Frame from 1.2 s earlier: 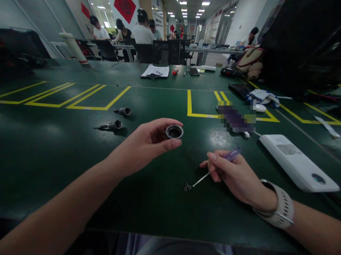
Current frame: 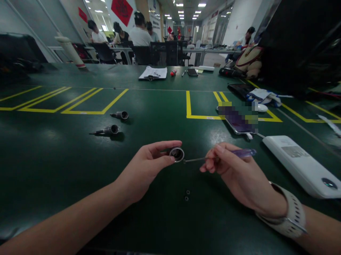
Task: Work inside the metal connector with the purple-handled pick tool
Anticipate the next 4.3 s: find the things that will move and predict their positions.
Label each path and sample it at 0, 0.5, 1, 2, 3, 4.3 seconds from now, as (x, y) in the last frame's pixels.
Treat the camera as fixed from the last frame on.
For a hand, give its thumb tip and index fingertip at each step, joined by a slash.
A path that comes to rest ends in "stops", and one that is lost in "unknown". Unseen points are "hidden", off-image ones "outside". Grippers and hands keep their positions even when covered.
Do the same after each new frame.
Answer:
purple-handled pick tool: (223, 156) (212, 187) (212, 199) (210, 203) (220, 180) (209, 196)
left hand: (180, 158)/(182, 143) (183, 160)/(184, 147) (185, 161)/(187, 149) (183, 160)/(187, 149) (179, 153)/(177, 140) (185, 159)/(185, 147)
right hand: (215, 147)/(212, 159) (195, 184)/(188, 184) (195, 188)/(188, 193) (192, 192)/(192, 202) (199, 174)/(207, 193) (194, 190)/(190, 191)

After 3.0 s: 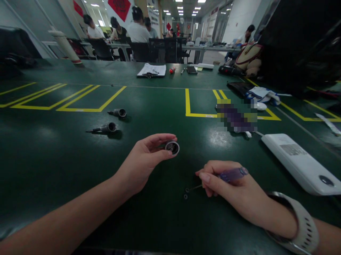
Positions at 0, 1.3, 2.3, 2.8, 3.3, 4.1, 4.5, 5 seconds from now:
round metal connector: (171, 148) (177, 155) (177, 158) (177, 159) (170, 145) (176, 150) (182, 158) (181, 160)
purple-handled pick tool: (220, 178) (208, 194) (206, 205) (206, 201) (214, 176) (217, 209) (212, 198) (209, 203)
small dark ring: (186, 196) (186, 196) (186, 196) (186, 196) (186, 196) (183, 162) hidden hidden
left hand: (178, 151)/(176, 138) (184, 157)/(183, 145) (182, 157)/(185, 146) (182, 156)/(185, 147) (176, 149)/(172, 136) (179, 152)/(177, 141) (183, 160)/(187, 150) (181, 159)/(189, 152)
right hand: (198, 173)/(206, 191) (193, 189)/(188, 189) (189, 195)/(186, 194) (192, 191)/(186, 192) (198, 171)/(204, 186) (201, 199)/(192, 198) (196, 190)/(192, 190) (191, 193)/(188, 195)

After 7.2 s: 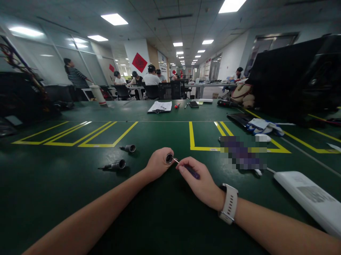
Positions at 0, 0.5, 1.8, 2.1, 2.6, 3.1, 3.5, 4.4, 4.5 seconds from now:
right hand: (180, 168)/(177, 169) (186, 159)/(183, 163) (187, 161)/(185, 165) (184, 165)/(180, 168) (187, 161)/(183, 164) (184, 166)/(179, 170) (186, 163)/(182, 165) (187, 162)/(183, 165) (185, 165)/(180, 169)

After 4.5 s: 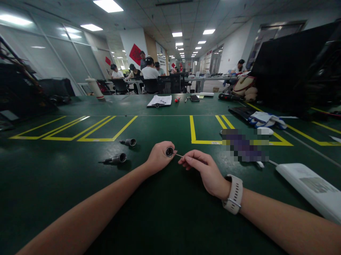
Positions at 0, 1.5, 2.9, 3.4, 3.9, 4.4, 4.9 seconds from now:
round metal connector: (169, 152) (170, 152) (167, 149) (166, 145) (166, 148) (170, 153) (170, 153)
purple-handled pick tool: (187, 159) (189, 157) (189, 160) (185, 160) (191, 164) stops
left hand: (176, 151)/(172, 154) (177, 153)/(173, 155) (172, 152)/(169, 153) (165, 150)/(169, 144) (173, 149)/(169, 146) (179, 154)/(173, 155) (179, 154)/(173, 155)
right hand: (186, 158)/(182, 161) (188, 156)/(183, 160) (183, 163)/(181, 162) (181, 164)/(176, 159) (185, 165)/(177, 162) (186, 162)/(183, 168) (183, 163)/(179, 166)

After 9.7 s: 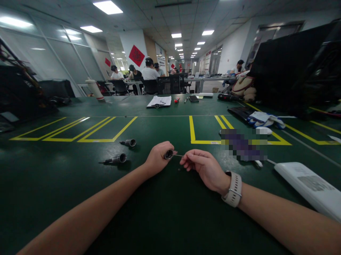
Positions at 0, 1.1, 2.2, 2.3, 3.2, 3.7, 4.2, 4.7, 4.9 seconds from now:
purple-handled pick tool: (186, 157) (187, 157) (187, 159) (190, 157) (189, 164) (190, 161) (188, 159) stops
right hand: (187, 155)/(184, 159) (189, 153)/(186, 158) (192, 155)/(192, 162) (194, 154)/(195, 160) (180, 166)/(176, 168) (182, 161)/(179, 166) (185, 157)/(183, 164) (188, 155)/(185, 160) (185, 157)/(183, 163)

